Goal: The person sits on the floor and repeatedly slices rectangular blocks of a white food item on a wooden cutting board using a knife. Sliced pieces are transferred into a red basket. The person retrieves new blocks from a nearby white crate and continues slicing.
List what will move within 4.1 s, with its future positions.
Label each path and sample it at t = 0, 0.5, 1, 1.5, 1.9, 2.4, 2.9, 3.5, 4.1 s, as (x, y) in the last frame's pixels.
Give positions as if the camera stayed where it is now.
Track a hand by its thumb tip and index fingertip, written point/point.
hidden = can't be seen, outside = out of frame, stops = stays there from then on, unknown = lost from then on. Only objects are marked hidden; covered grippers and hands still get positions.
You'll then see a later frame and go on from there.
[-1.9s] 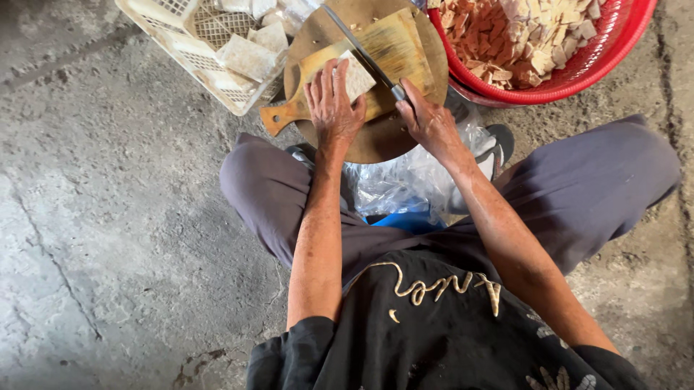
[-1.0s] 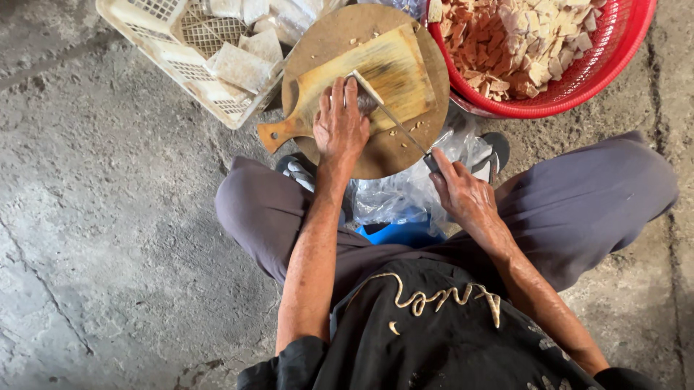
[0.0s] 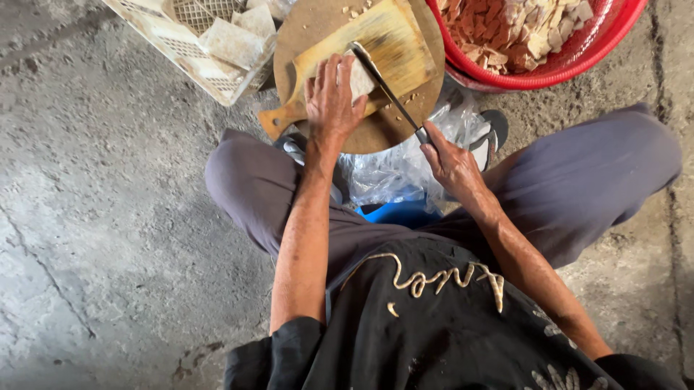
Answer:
kitchen knife: (397, 104) (397, 107) (391, 113) (390, 108) (392, 114) (397, 112) (373, 96) (389, 117) (462, 66)
left hand: (364, 98)/(348, 56) (358, 106)/(341, 66) (357, 109)/(343, 67) (357, 105)/(341, 64) (353, 102)/(339, 62) (359, 105)/(338, 64) (358, 108)/(339, 69) (355, 109)/(337, 72) (361, 109)/(338, 74)
right hand: (424, 146)/(427, 121) (426, 150)/(430, 123) (421, 159)/(423, 129) (419, 154)/(421, 126) (425, 159)/(427, 131) (426, 149)/(426, 125) (407, 140)/(407, 114) (424, 160)/(423, 132) (462, 116)/(467, 97)

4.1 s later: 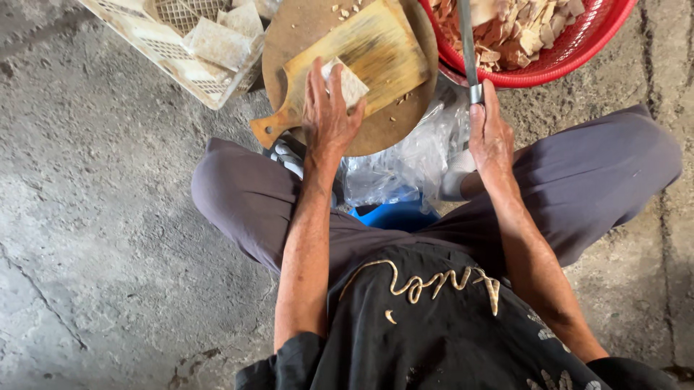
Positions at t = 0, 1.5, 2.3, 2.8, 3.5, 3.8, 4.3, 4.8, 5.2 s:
kitchen knife: (470, 56) (396, 114) (394, 114) (371, 96) (393, 117) (394, 119) (374, 98) (393, 115) (387, 106)
left hand: (361, 102)/(336, 65) (356, 106)/(335, 67) (358, 106)/(336, 72) (358, 103)/(335, 71) (355, 104)/(334, 74) (361, 97)/(336, 71) (358, 99)/(338, 69) (359, 97)/(335, 67) (348, 95)/(336, 71)
right hand: (468, 110)/(473, 89) (433, 164)/(433, 135) (429, 160)/(430, 130) (408, 143)/(408, 113) (428, 163)/(428, 133) (428, 162)/(429, 134) (408, 139)/(408, 112) (426, 158)/(426, 130) (418, 150)/(419, 122)

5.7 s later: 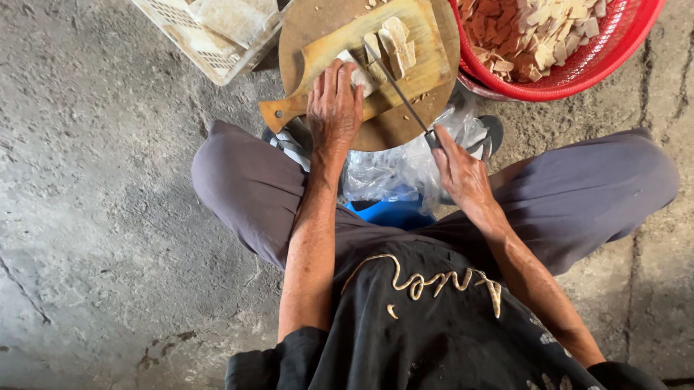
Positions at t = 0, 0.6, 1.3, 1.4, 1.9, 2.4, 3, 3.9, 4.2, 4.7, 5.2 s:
kitchen knife: (406, 101) (384, 97) (378, 91) (385, 98) (398, 118) (392, 110) (370, 89) (371, 90) (409, 109) (387, 116) (409, 125)
right hand: (436, 153)/(440, 127) (414, 143)/(416, 114) (409, 136)/(411, 108) (418, 142)/(418, 115) (433, 165)/(435, 136) (425, 148)/(425, 122) (405, 134)/(405, 107) (402, 135)/(403, 108) (440, 160)/(442, 135) (419, 160)/(421, 133) (439, 171)/(442, 144)

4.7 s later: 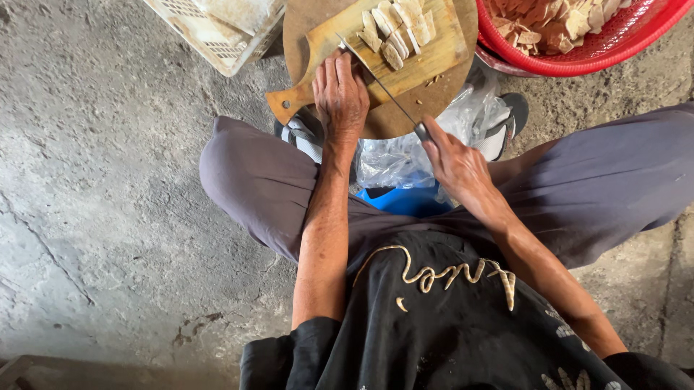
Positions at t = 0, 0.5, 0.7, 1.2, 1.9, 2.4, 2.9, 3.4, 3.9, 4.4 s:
kitchen knife: (391, 99) (415, 107) (406, 105) (376, 82) (396, 111) (394, 113) (384, 97) (410, 104) (400, 102) (420, 113)
left hand: (354, 73)/(347, 53) (359, 67)/(354, 57) (355, 72)/(349, 54) (356, 72)/(350, 56) (353, 75)/(349, 57) (354, 75)/(350, 58) (353, 72)/(350, 57) (354, 69)/(351, 56) (362, 82)/(359, 62) (364, 75)/(359, 63)
right hand: (426, 143)/(428, 116) (447, 154)/(450, 126) (444, 156)/(445, 131) (411, 129)/(412, 101) (431, 160)/(432, 135) (426, 162)/(430, 135) (414, 142)/(416, 114) (445, 156)/(449, 128) (433, 148)/(434, 121) (452, 161)/(454, 134)

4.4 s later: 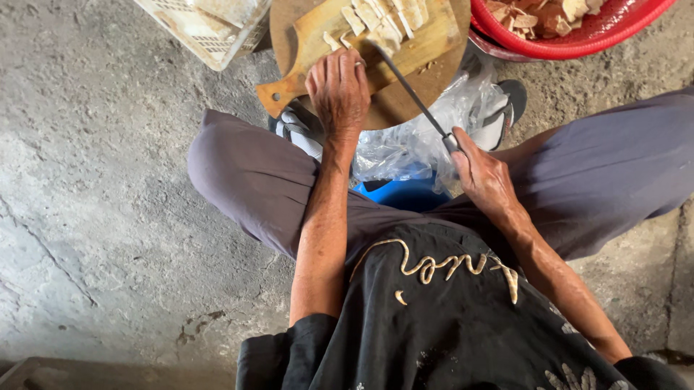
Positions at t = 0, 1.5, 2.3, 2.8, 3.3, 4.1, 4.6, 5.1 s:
kitchen knife: (420, 104) (381, 87) (363, 69) (499, 20) outside outside (442, 37) (397, 65)
white tempeh block: (348, 56) (333, 49) hidden hidden hidden hidden hidden hidden
white tempeh block: (222, 7) (222, 7) (222, 7) (222, 7) (222, 7) (222, 7) (222, 7) (205, 1)
left hand: (360, 65)/(355, 53) (335, 58)/(328, 38) (323, 43)/(317, 35) (326, 45)/(320, 34) (337, 47)/(328, 39) (347, 46)/(335, 43) (353, 57)/(341, 51) outside
right hand: (453, 153)/(456, 126) (415, 135)/(419, 104) (403, 123)/(405, 93) (508, 92)/(508, 67) (528, 60)/(537, 40) (565, 43)/(578, 26) (470, 104)/(482, 68) (428, 119)/(433, 92)

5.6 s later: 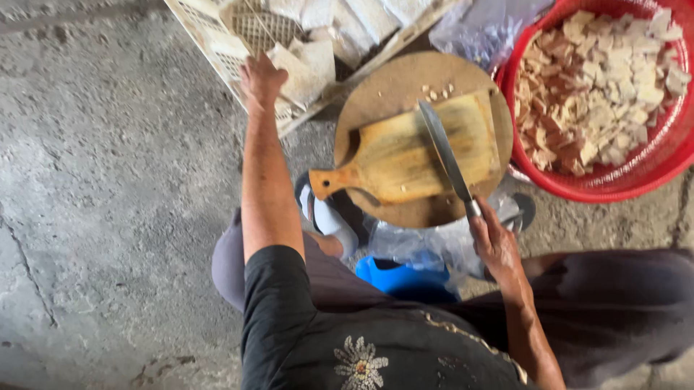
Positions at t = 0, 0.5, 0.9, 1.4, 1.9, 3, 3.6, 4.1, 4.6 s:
kitchen knife: (452, 168) (462, 152) (460, 161) (445, 177) (433, 167) (509, 176) (502, 181) (491, 171) (485, 181)
white tempeh block: (288, 74) (347, 102) (425, 140) (429, 146) (427, 148) (445, 146) (441, 151) (443, 140) (431, 139)
right hand: (476, 219)/(479, 200) (482, 208)/(487, 184) (482, 215)/(489, 190) (465, 230)/(474, 204) (451, 216)/(460, 189) (513, 232)/(524, 210) (508, 237)/(521, 214) (498, 224)/(513, 201) (498, 233)/(509, 208)

